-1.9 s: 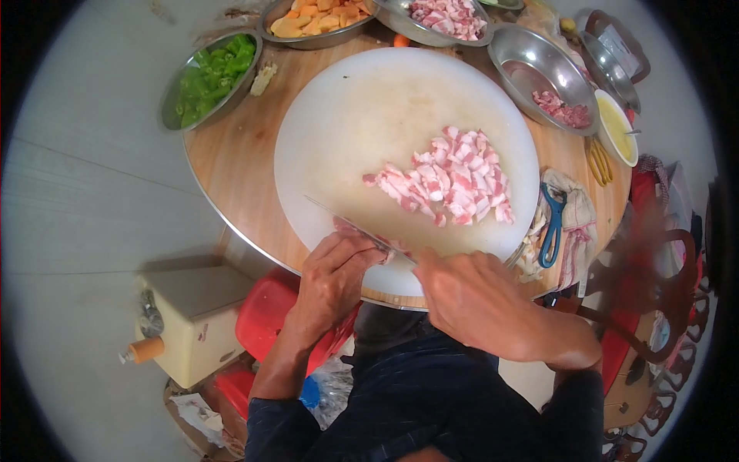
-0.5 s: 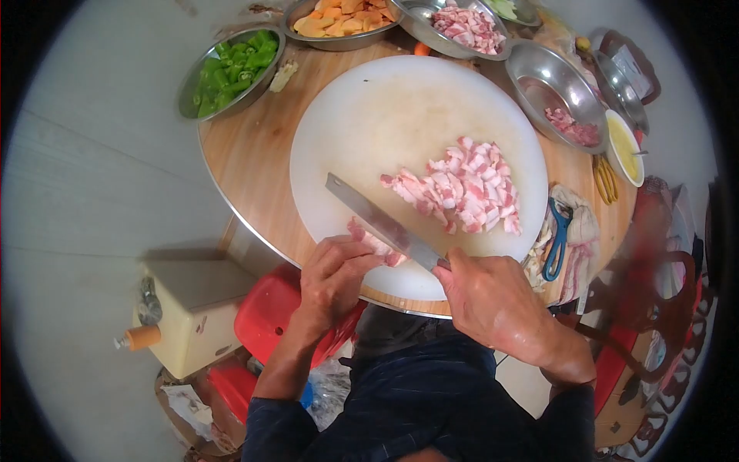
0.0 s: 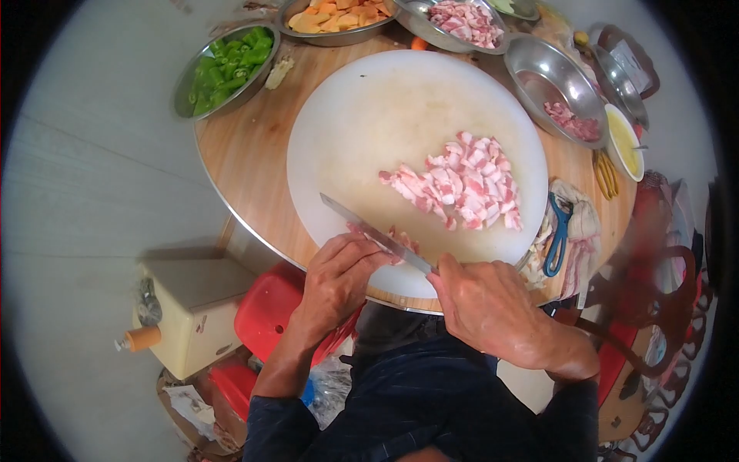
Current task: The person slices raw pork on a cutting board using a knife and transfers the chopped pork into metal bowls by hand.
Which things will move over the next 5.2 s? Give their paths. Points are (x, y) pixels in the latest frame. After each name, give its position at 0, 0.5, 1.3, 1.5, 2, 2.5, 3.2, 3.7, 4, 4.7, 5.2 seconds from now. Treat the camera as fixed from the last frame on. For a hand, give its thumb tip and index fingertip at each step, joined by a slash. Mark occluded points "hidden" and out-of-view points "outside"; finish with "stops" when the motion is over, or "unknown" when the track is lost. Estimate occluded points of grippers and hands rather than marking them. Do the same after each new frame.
steel cleaver: (387, 243) (358, 225) (372, 215) (407, 174) (410, 157) (342, 205) (390, 238) (387, 246) (405, 264) (383, 241) (385, 245)
strip of raw pork belly: (371, 243) (365, 234) (373, 241) (373, 246) (373, 245) (360, 232) (372, 243) (372, 244) (374, 250) (367, 241) (368, 243)
left hand: (372, 268)/(391, 254) (367, 267)/(385, 255) (368, 264)/(387, 254) (370, 265)/(389, 257) (360, 251)/(364, 241) (355, 254)/(366, 242) (367, 272)/(385, 257) (369, 267)/(385, 258) (373, 271)/(388, 260) (370, 264)/(385, 256) (366, 266)/(380, 254)
right hand: (439, 282)/(455, 280) (408, 268)/(414, 258) (404, 237)/(416, 230) (445, 223)/(458, 224) (448, 215)/(463, 218) (379, 234)/(388, 222) (437, 282)/(457, 285) (432, 286)/(452, 289) (449, 305)/(467, 307) (431, 280)/(447, 279) (438, 287)/(448, 281)

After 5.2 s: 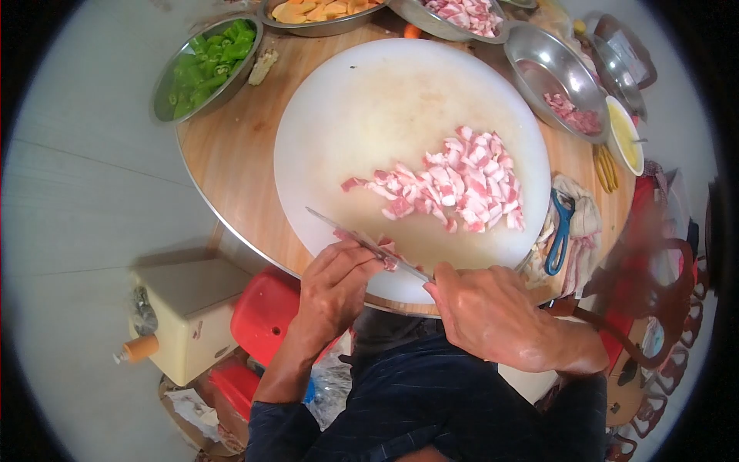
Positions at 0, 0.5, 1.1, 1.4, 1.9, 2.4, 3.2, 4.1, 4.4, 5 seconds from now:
steel cleaver: (383, 253) (344, 230) (425, 210) (428, 221) (426, 218) (402, 236) (510, 189) (544, 208) (537, 163) (548, 210)
strip of raw pork belly: (365, 249) (352, 244) (357, 249) (334, 247) (346, 238) (374, 239) hidden hidden hidden hidden
left hand: (363, 273)/(378, 261) (367, 275)/(380, 261) (369, 274)/(387, 263) (331, 258)/(331, 249) (354, 250)/(348, 228) (374, 252)/(375, 241) (397, 181)/(417, 153) (410, 176)/(428, 165) (400, 220)/(392, 145) (422, 250)/(401, 157)
right hand: (440, 297)/(451, 290) (390, 260)/(401, 254) (466, 257)/(476, 252) (476, 267)/(483, 253) (464, 261)/(477, 249) (452, 284)/(462, 280) (550, 241)/(560, 232) (582, 247)/(592, 239) (570, 219)/(575, 206) (567, 252)/(570, 250)

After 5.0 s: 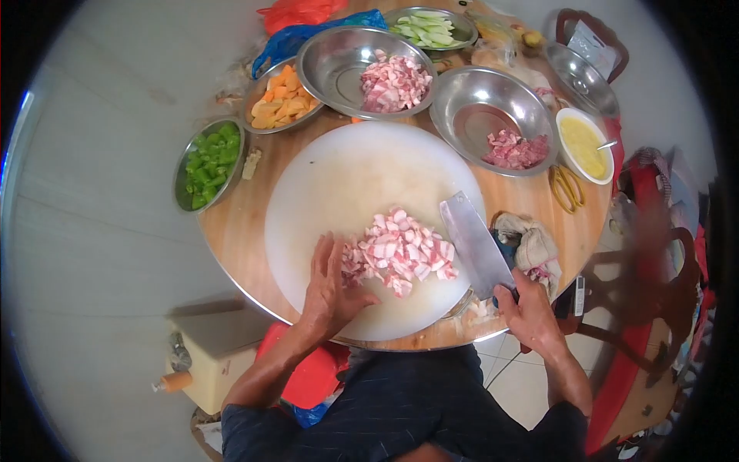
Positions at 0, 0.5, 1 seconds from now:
steel cleaver: (479, 254) (430, 258) (414, 259)
left hand: (373, 300)/(340, 237) (410, 288)/(392, 218) (410, 273)/(393, 223)
right hand: (500, 289)/(507, 285) (436, 293)/(446, 288) (416, 294)/(423, 286)

